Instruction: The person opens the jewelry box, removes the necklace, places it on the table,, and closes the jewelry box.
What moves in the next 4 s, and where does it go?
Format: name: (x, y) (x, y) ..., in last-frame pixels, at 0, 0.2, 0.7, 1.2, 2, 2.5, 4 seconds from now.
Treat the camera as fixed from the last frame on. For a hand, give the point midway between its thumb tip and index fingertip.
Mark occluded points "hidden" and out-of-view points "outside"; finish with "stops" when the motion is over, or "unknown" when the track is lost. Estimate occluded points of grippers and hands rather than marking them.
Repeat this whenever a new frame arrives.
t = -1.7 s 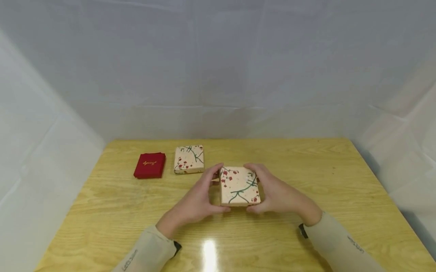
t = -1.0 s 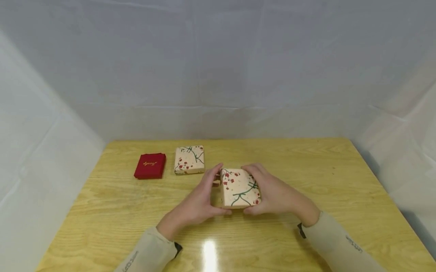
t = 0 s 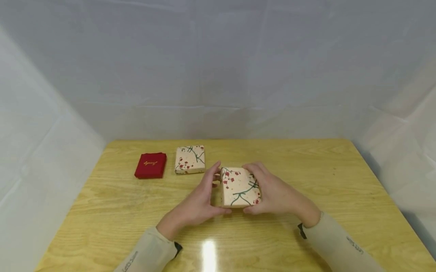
floral jewelry box lid: (241, 187) (241, 187) (241, 187) (241, 186) (241, 188) (241, 186) (282, 189)
jewelry box base: hidden hidden hidden hidden hidden (221, 190) (233, 199)
left hand: (219, 184) (220, 184) (220, 184) (220, 184) (220, 184) (220, 183) (218, 194)
right hand: (236, 186) (237, 186) (237, 186) (237, 185) (236, 187) (237, 185) (276, 187)

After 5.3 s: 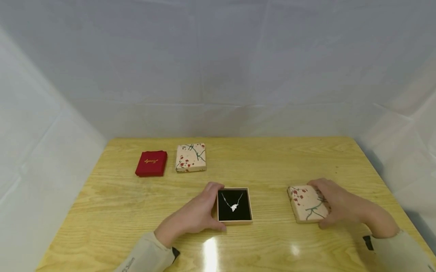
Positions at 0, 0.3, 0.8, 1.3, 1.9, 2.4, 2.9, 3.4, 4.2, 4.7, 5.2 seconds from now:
black foam insert: (234, 206) (234, 205) (234, 205) (234, 205) (234, 205) (234, 205) (234, 205) (234, 205) (234, 205) (235, 202) (235, 196)
right hand: (303, 200) (304, 202) (300, 196) (275, 185) (245, 190) (237, 194) (240, 193) (241, 194) (237, 190) (238, 187) (239, 179)

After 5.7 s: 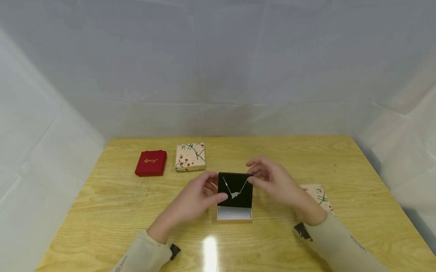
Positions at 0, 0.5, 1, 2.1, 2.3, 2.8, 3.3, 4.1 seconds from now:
silver pendant necklace: (235, 193) (235, 190) hidden (232, 188) (231, 187) (232, 184) (233, 177) (231, 163)
right hand: (241, 172) (242, 168) (242, 168) (229, 189) (229, 185) (231, 184) (232, 173) (228, 160)

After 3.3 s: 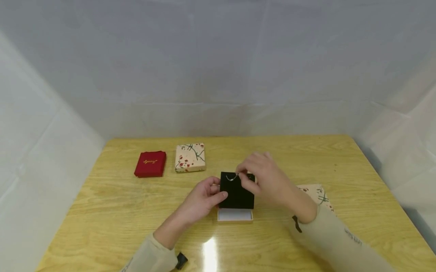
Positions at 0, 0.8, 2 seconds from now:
silver pendant necklace: (233, 178) (231, 164) (228, 161)
right hand: (232, 173) (228, 160) (222, 155)

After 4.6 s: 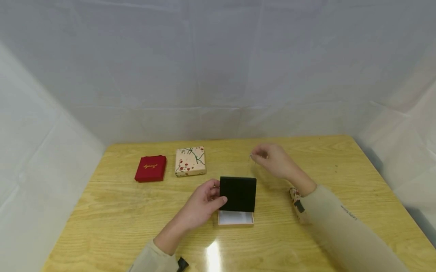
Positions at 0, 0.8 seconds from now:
right hand: (244, 155) (253, 149)

